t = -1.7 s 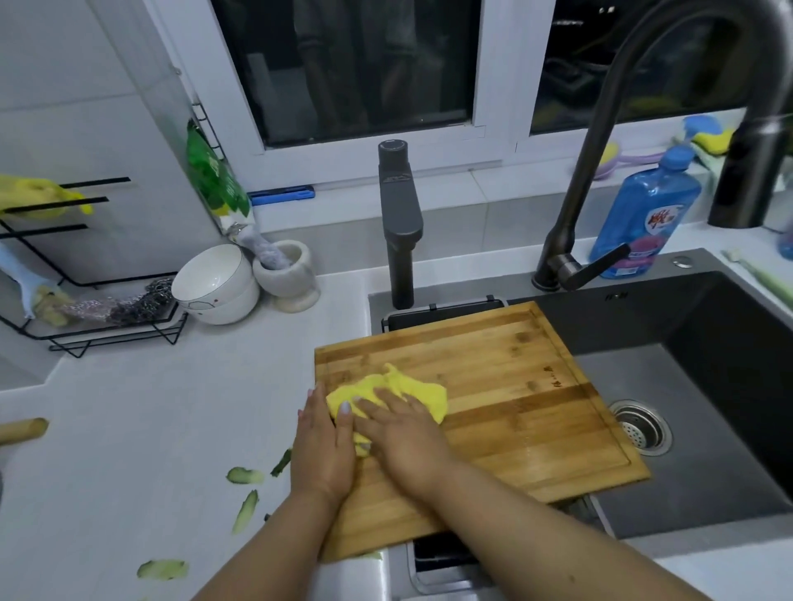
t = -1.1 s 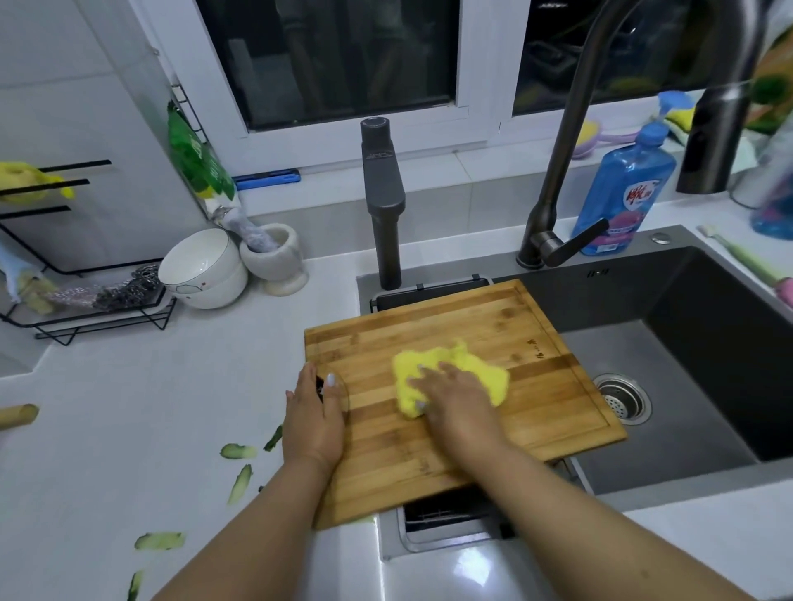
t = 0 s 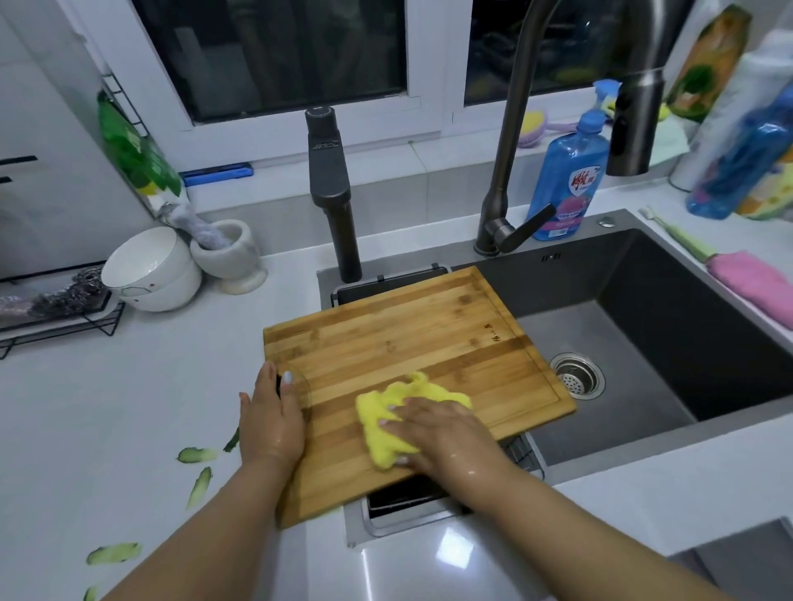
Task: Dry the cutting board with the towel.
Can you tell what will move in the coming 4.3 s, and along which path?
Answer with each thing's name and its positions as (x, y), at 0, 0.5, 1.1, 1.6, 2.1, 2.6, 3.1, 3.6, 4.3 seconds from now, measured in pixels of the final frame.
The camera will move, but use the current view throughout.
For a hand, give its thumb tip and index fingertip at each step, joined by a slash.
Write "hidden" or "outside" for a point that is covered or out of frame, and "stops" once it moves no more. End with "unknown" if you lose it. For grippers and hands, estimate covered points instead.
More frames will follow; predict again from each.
yellow towel: (403, 415) (488, 374) (405, 360) (376, 345) (389, 299) (331, 136) (330, 167) stops
left hand: (283, 372)/(268, 362) (291, 370)/(288, 376) (318, 313)/(332, 314) (384, 302)/(374, 296) (340, 278)/(350, 273) (260, 69)/(247, 67) (292, 162)/(296, 153) (218, 288)/(217, 272) outside
right hand: (399, 464)/(382, 434) (455, 408)/(453, 388) (471, 297)/(401, 319) (436, 284)/(409, 310) (412, 285)/(409, 268) (362, 86)/(366, 98) (352, 146)/(348, 151) (324, 262)/(324, 280) (154, 584)/outside

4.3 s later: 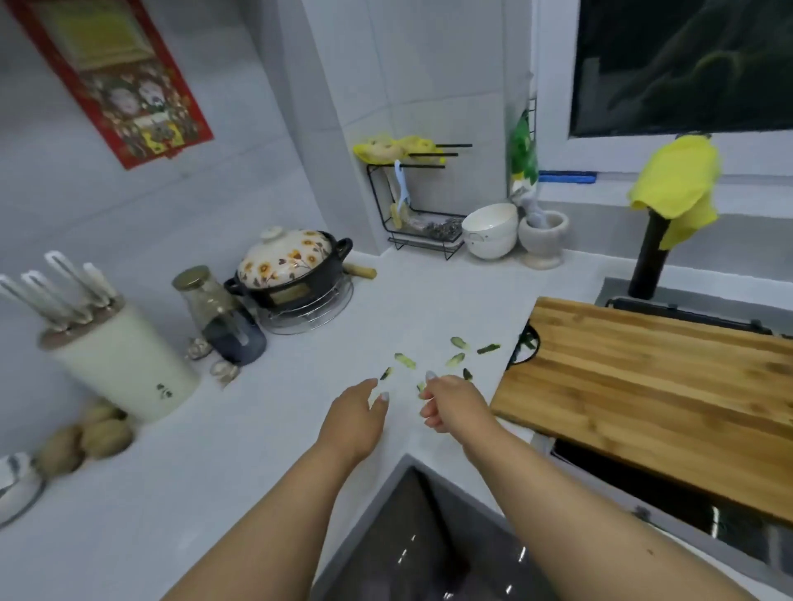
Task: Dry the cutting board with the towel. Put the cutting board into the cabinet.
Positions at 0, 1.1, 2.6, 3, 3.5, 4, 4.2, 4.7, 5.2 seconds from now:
wooden cutting board: (669, 397) (669, 397) (669, 397) (669, 397) (664, 413) (678, 389) (686, 390) (580, 454) (432, 527)
dark gray cabinet door: (390, 545) outside outside outside outside stops
left hand: (385, 390)/(376, 375) outside outside (362, 593)/(350, 588) (459, 500)/(447, 499) (477, 466)/(469, 451) (460, 453)/(458, 472) (354, 430)/(333, 420) (236, 591)/outside
right hand: (429, 371)/(421, 398) outside outside outside (613, 452)/(617, 464) (627, 403)/(633, 393) (640, 425)/(652, 407) (661, 498)/(656, 470) (563, 449)/(522, 414)

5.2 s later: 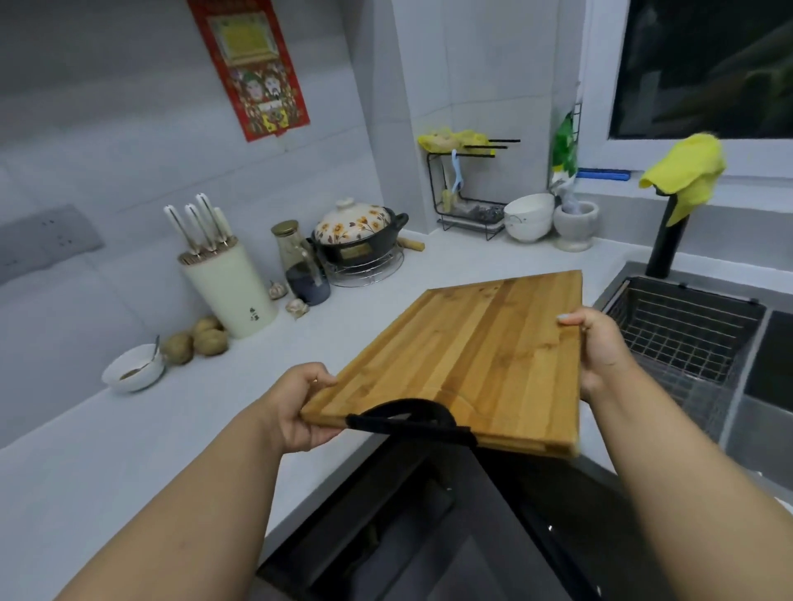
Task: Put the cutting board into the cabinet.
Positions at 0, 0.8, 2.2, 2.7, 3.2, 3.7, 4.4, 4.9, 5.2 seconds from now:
wooden cutting board: (465, 353) (393, 499) outside (325, 565) (329, 539) (334, 522) (346, 510) (345, 503) (342, 512)
left hand: (336, 387)/(349, 396) (295, 534)/(328, 554) outside (295, 596)/(308, 581) (305, 576)/(311, 577) (311, 573)/(316, 566) (337, 553)/(336, 544) (351, 534)/(350, 527) (361, 510)/(365, 503)
right hand: (557, 322)/(533, 308) (482, 353)/(464, 359) (386, 596)/(398, 587) (378, 527)/(392, 515) (373, 524)/(387, 502) (378, 507)/(374, 508) (390, 490)/(385, 491) (382, 477)/(372, 474) (391, 476)/(378, 478)

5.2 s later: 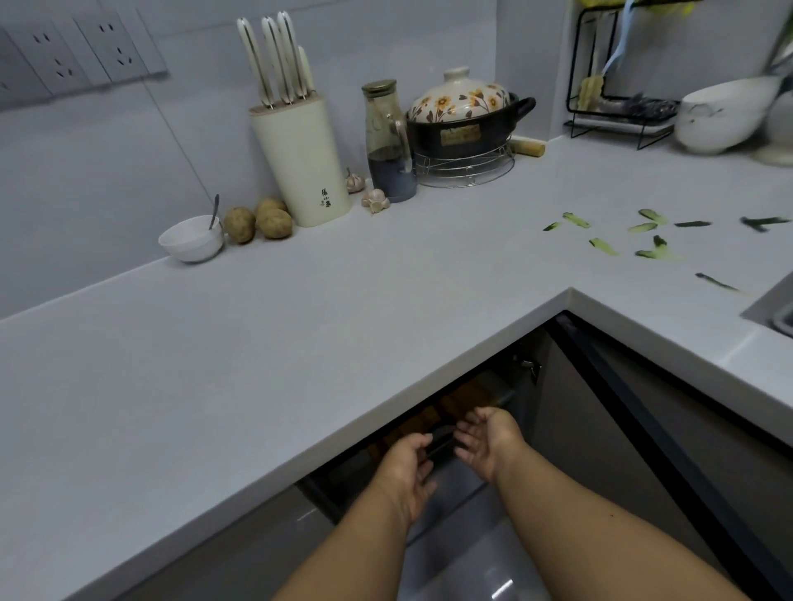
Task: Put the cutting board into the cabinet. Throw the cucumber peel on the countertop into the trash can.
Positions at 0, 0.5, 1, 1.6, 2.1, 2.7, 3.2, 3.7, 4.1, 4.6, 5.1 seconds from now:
dark gray cabinet door: (626, 465) (626, 465) (590, 539) (474, 454) (472, 437) (492, 419) (492, 419) (492, 419) hidden hidden hidden
pale cucumber peel strip: (602, 247) (602, 247) (602, 247) (602, 247) (602, 247) (602, 247) (602, 247) (602, 247) (592, 244) (574, 202) (528, 216)
left hand: (434, 442)/(437, 436) (485, 429)/(477, 436) (487, 492)/(484, 497) (402, 484)/(416, 512) (394, 468)/(405, 485) (471, 376)/(472, 397) (550, 261)/(557, 298) (547, 208)/(560, 235) (542, 201)/(556, 222) (545, 199)/(569, 216) (517, 200)/(539, 214)
right hand: (474, 412)/(455, 412) (591, 396)/(590, 398) (643, 483)/(639, 507) (457, 401)/(440, 460) (429, 356)/(408, 410) (507, 307)/(473, 369) (595, 252)/(592, 277) (628, 234)/(630, 243) (604, 246)/(613, 240) (580, 195)/(572, 191) (574, 214)/(593, 213)

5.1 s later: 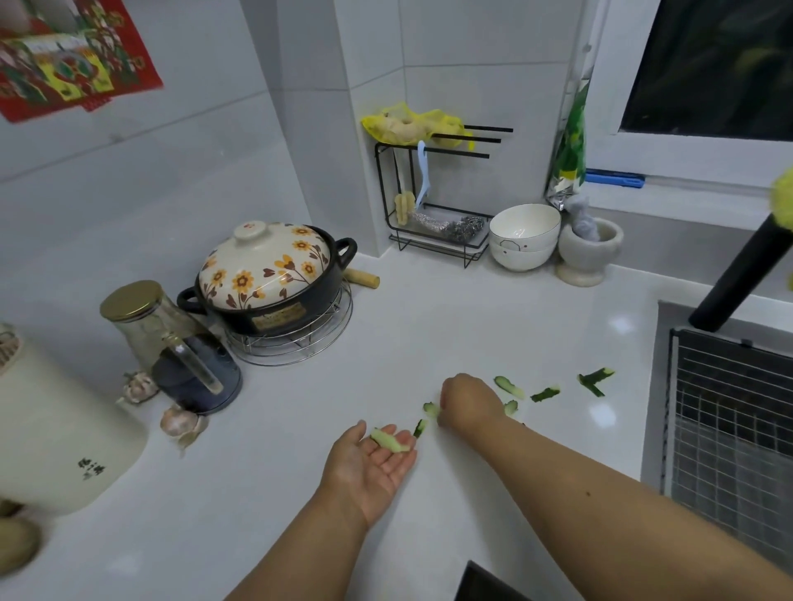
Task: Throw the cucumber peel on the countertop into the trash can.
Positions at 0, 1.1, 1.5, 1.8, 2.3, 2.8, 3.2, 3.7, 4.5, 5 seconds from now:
pale cucumber peel strip: (389, 440) (371, 425) (430, 409) (442, 406) (468, 399) hidden hidden hidden hidden hidden
light green cucumber peel: (431, 410) (367, 443) (426, 430) (438, 425) hidden hidden hidden hidden hidden hidden
small dark cucumber peel: (420, 427) (413, 424) (433, 419) (443, 416) hidden hidden hidden hidden hidden hidden
short green cucumber peel: (508, 387) (508, 387) (503, 386) (500, 386) (460, 414) hidden hidden hidden hidden hidden
light green cucumber peel: (511, 406) (511, 406) (511, 406) (511, 406) (511, 406) (488, 391) (486, 409) (492, 405) hidden hidden
dark green cucumber peel: (545, 394) (545, 394) (545, 394) (545, 394) (545, 394) (545, 394) (543, 394) (517, 376) hidden hidden
V-shaped dark cucumber peel: (595, 380) (595, 380) (595, 380) (595, 380) (595, 380) (595, 380) hidden hidden (587, 384) (506, 395)
left hand: (371, 424)/(400, 433) (354, 413)/(384, 416) (418, 401)/(445, 402) (429, 394)/(458, 402) (450, 391)/(482, 394) (462, 385)/(492, 389) (475, 383)/(506, 388) (480, 378)/(509, 384) (506, 374)/(538, 382) (498, 371)/(530, 373)
right hand: (434, 404)/(454, 410) (422, 417)/(425, 416) (464, 347)/(476, 357) (496, 381)/(520, 383) (498, 379)/(497, 376) (496, 375)/(500, 378) (555, 394)/(547, 386) (522, 375)/(521, 374) (606, 386)/(608, 387) (524, 363)/(530, 366)

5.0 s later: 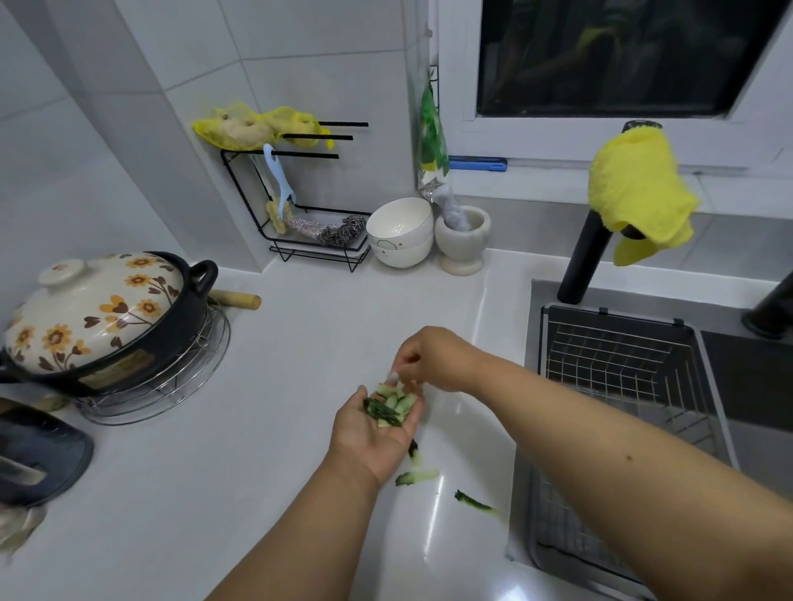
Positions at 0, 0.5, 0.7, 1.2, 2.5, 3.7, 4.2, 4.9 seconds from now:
V-shaped dark cucumber peel: (382, 410) (333, 432) (333, 441) (365, 448) (380, 453) outside hidden hidden
two-tone cucumber peel pieces: (415, 467) (407, 469) (405, 471) (377, 451) hidden hidden hidden hidden
long thin cucumber peel: (475, 502) (475, 502) (475, 502) (475, 502) hidden outside outside outside
left hand: (370, 386)/(404, 382) (314, 409)/(352, 401) (313, 419)/(351, 413) (349, 430)/(388, 429) (371, 435)/(411, 444) outside outside outside
right hand: (391, 376)/(399, 377) (398, 476)/(411, 447) (409, 465)/(411, 457) (371, 442)/(364, 433) (472, 495)/(471, 491) outside outside outside

